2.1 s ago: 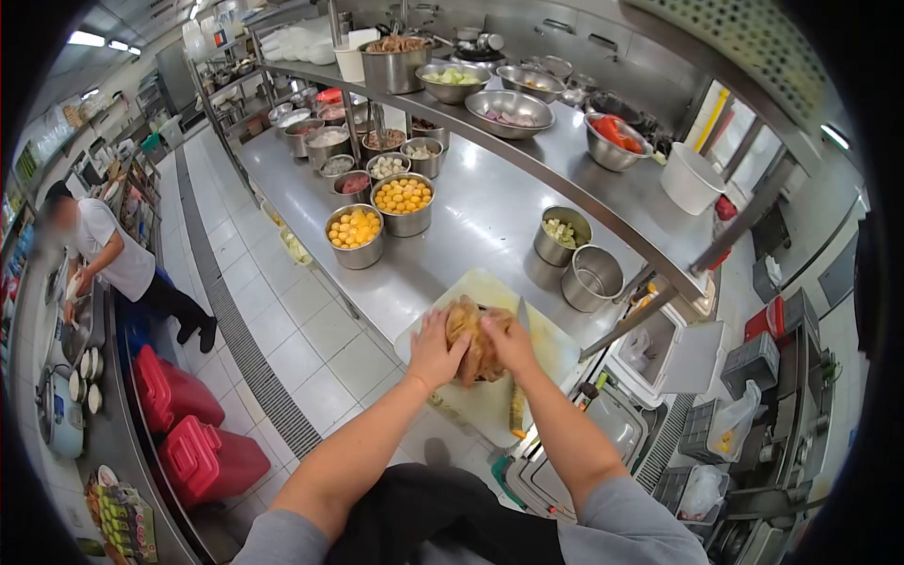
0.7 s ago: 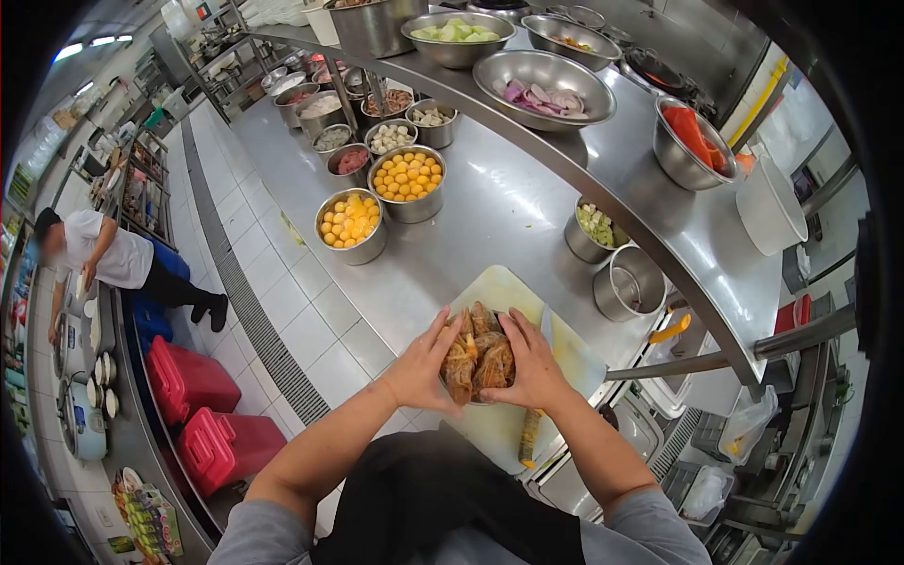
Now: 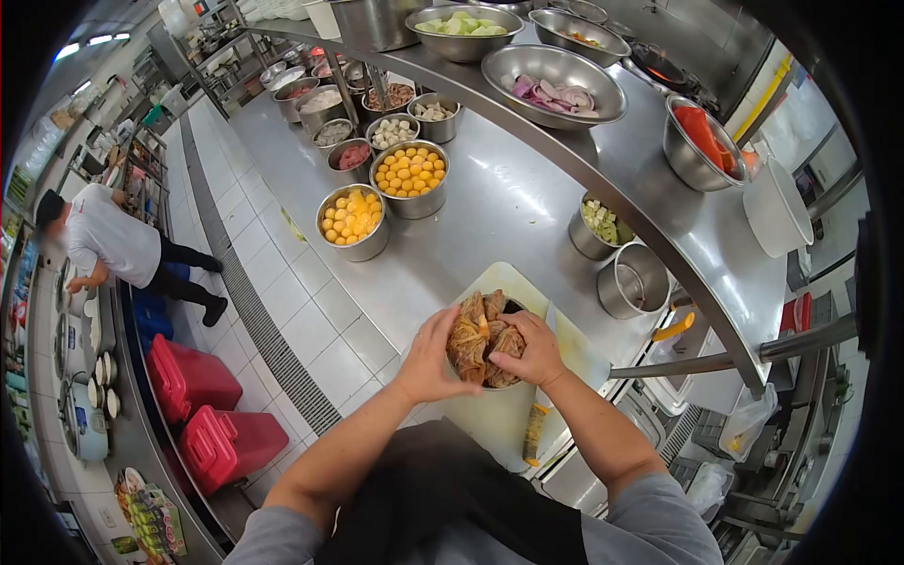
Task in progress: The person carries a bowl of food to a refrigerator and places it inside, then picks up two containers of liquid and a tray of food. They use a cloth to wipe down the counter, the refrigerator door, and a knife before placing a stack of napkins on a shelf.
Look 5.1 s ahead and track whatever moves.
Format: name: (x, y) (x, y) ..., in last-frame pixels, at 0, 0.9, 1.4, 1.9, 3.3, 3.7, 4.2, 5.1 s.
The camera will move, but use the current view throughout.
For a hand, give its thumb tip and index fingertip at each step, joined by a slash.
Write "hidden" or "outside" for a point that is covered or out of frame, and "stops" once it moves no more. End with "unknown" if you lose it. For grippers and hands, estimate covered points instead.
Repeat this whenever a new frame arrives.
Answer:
steel pot of bagged meat: (486, 342) (481, 349) (371, 335) (285, 319) (175, 160) (169, 134) (172, 120) (175, 94)
left hand: (483, 385)/(459, 309) (452, 388)/(427, 312) unknown
right hand: (491, 360)/(503, 322) (528, 336)/(532, 307) unknown

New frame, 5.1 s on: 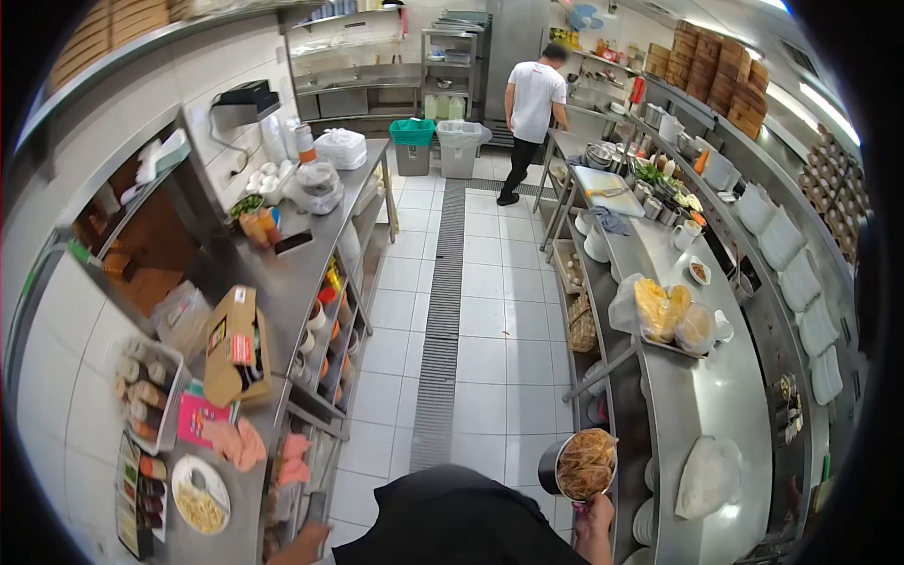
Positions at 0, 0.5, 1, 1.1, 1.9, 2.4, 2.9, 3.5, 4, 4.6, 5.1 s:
steel pot of bagged meat: (582, 465) (565, 307) (539, 195) (534, 188) (539, 131) (541, 113) (554, 107) (567, 105) (575, 103) (536, 82) (507, 57)
steel refrigerator door: (514, 49) (514, 49) (514, 49) (514, 49) (514, 49) (514, 49) (514, 49) (514, 49) (507, 45) (479, 46) (478, 45)
left hand: (338, 524)/(326, 518) (377, 321)/(370, 322) (393, 293)/(386, 300) (388, 257)/(382, 262) (439, 168)/(434, 173) (472, 114)/(467, 114) (501, 89)/(500, 89) (538, 54)/(538, 50) (540, 53)/(540, 52) (514, 55)/(514, 55) (518, 61)/(512, 54)
right hand: (591, 497)/(591, 495) (579, 328)/(578, 327) (547, 208)/(548, 208) (542, 198)/(542, 199) (544, 137)/(544, 138) (544, 117)/(544, 118) (556, 111)/(555, 112) (567, 108)/(567, 108) (581, 106)/(581, 106) (543, 84)/(543, 84) (514, 60)/(513, 60)

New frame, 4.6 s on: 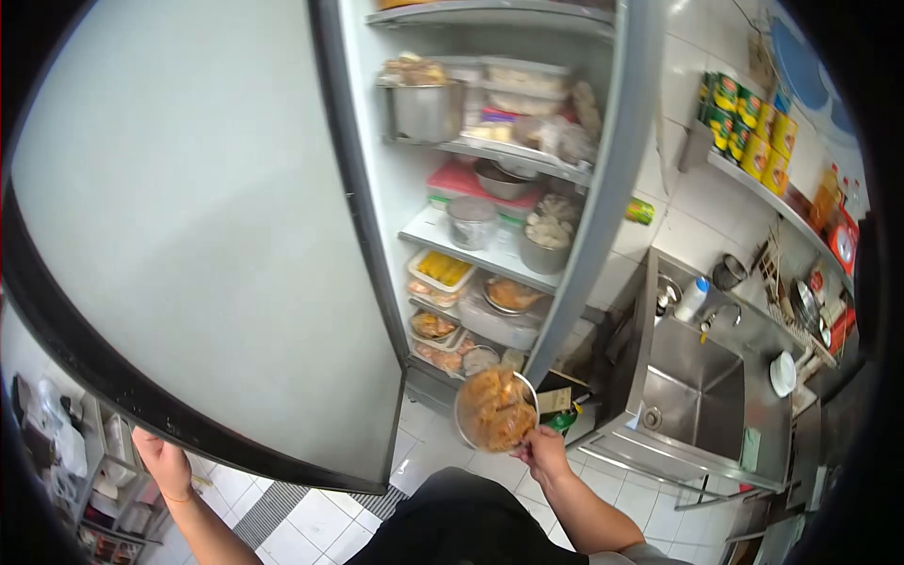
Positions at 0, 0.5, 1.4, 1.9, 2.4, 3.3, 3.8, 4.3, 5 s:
steel pot of bagged meat: (496, 411) (415, 230) (431, 193) (419, 207) hidden hidden hidden hidden hidden
steel refrigerator door: (205, 240) (196, 238) (196, 238) (196, 238) (258, 330) (264, 349) (319, 379) hidden hidden
left hand: (172, 424)/(173, 420) (375, 331)/(349, 274) (426, 236)/(396, 208) (318, 505)/(302, 498) outside outside outside outside outside
right hand: (524, 435)/(524, 435) (440, 254)/(437, 254) (455, 293)/(454, 292) (390, 414)/(387, 410) (182, 470)/(170, 448) (194, 417)/(213, 409) (322, 478)/(327, 473) (369, 489)/(376, 482) (322, 468)/(332, 464)

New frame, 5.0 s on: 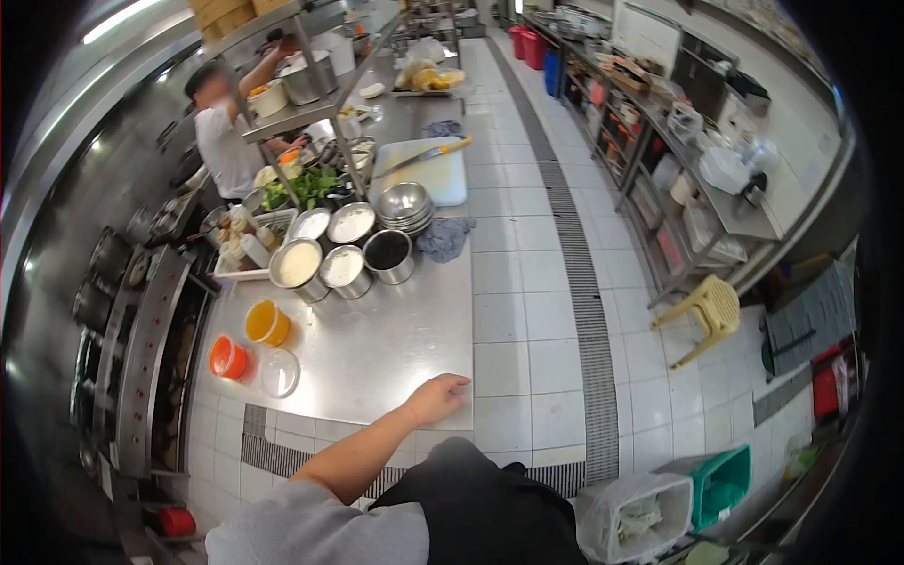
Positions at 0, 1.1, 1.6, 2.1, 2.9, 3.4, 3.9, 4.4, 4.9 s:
clear round plastic lid: (278, 373) (278, 373) (354, 368) (425, 356) (586, 300) (635, 269) (616, 195) (505, 125) (436, 123)
clear round plastic lid: hidden hidden (363, 371) (381, 349) stops
plastic tub of yellow liquid: (267, 323) (267, 323) (267, 323) (267, 323) (267, 323) (267, 324) (282, 326) (301, 335) (318, 325)
left hand: (459, 399)/(464, 382) (268, 390)/(267, 389) (325, 376)/(324, 373) (353, 352)/(347, 346) (270, 340)/(274, 351) (269, 333)/(274, 340) (284, 339)/(290, 348) (302, 356)/(308, 358) (327, 358)/(332, 358)
right hand: (582, 547)/(578, 548) (346, 376)/(351, 372) (377, 352)/(379, 348) (447, 344)/(445, 340) (613, 303)/(611, 297) (652, 271)/(650, 275) (629, 196)/(632, 202) (521, 122)/(524, 116) (445, 117)/(445, 113)

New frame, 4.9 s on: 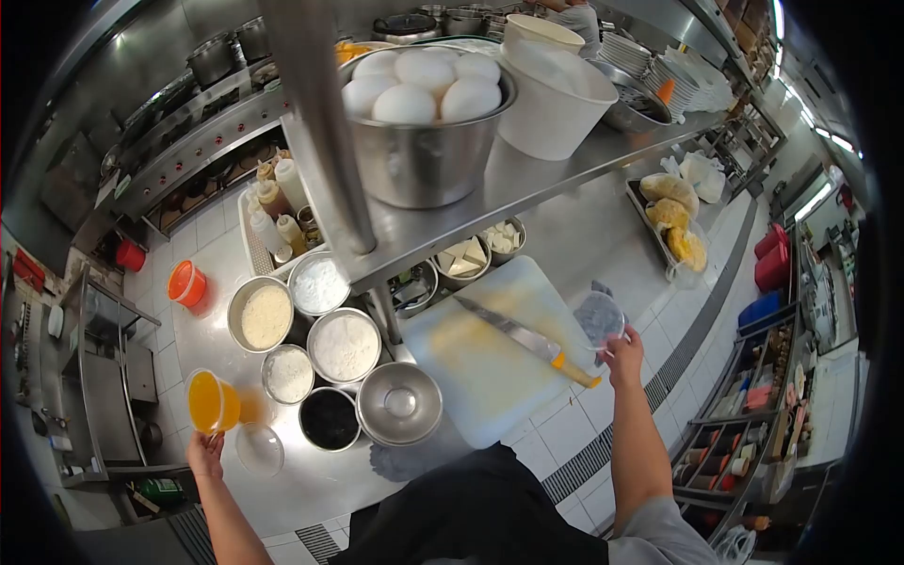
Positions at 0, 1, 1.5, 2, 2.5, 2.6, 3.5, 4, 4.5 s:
clear round plastic lid: (599, 321) (541, 239) (545, 240) hidden hidden hidden hidden hidden hidden
plastic tub of yellow liquid: (213, 403) (432, 393) (548, 259) (555, 230) (554, 225) (553, 226) (545, 221) stops
left hand: (199, 429)/(205, 430) (402, 430)/(407, 429) (533, 271)/(529, 274) (544, 240)/(543, 245) (549, 248)/(546, 253) (560, 263)/(553, 265) (192, 379)/(194, 376) (176, 310)/(181, 312) (179, 293)/(182, 301)
right hand: (611, 338)/(621, 325) (563, 246)/(567, 236) (569, 250)/(574, 235) (575, 255)/(578, 231) (568, 250)/(575, 228) (566, 249)/(573, 230) (457, 381)/(454, 369) (275, 478)/(266, 468) (267, 479)/(264, 472)

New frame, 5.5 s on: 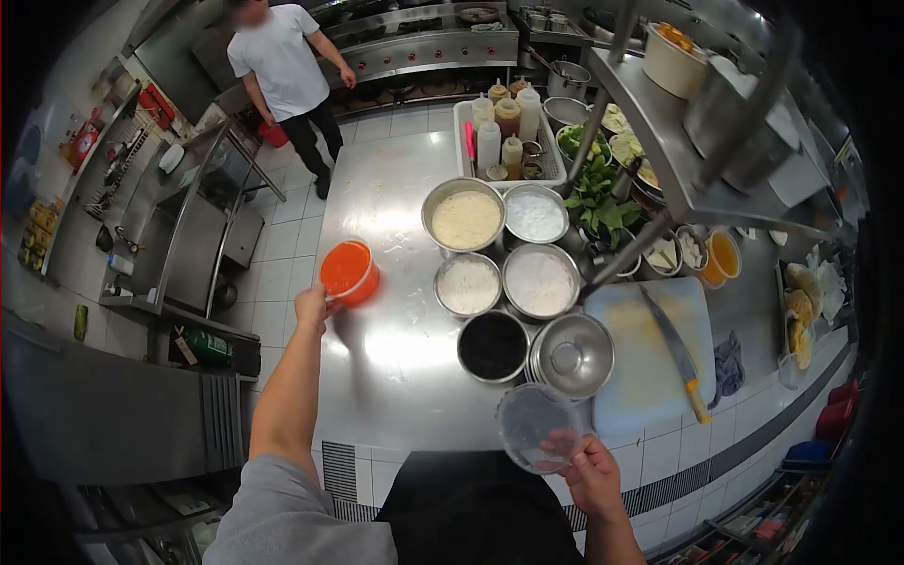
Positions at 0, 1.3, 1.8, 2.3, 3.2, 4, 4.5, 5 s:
clear round plastic lid: (540, 428) (695, 448) (741, 386) hidden hidden hidden hidden hidden
plastic tub of red-orange sauce: (349, 273) (722, 434) (775, 371) (775, 304) (765, 257) (773, 255) stops
gray cloth: (727, 367) (727, 367) (727, 367) (727, 367) (727, 367) (747, 364) (745, 328) (747, 273)
left hand: (325, 284)/(328, 287) (683, 419)/(681, 422) (744, 361)/(742, 365) (747, 314)/(745, 318) (746, 262)/(737, 263) (754, 349)/(750, 340) (737, 362)/(736, 346) (726, 399)/(723, 389)
right hand: (578, 454)/(574, 455) (722, 456)/(717, 456) (767, 389)/(761, 382) (773, 306)/(760, 307) (759, 253)/(749, 262) (766, 352)/(766, 345) (745, 324)/(756, 305) (740, 241)/(746, 227)

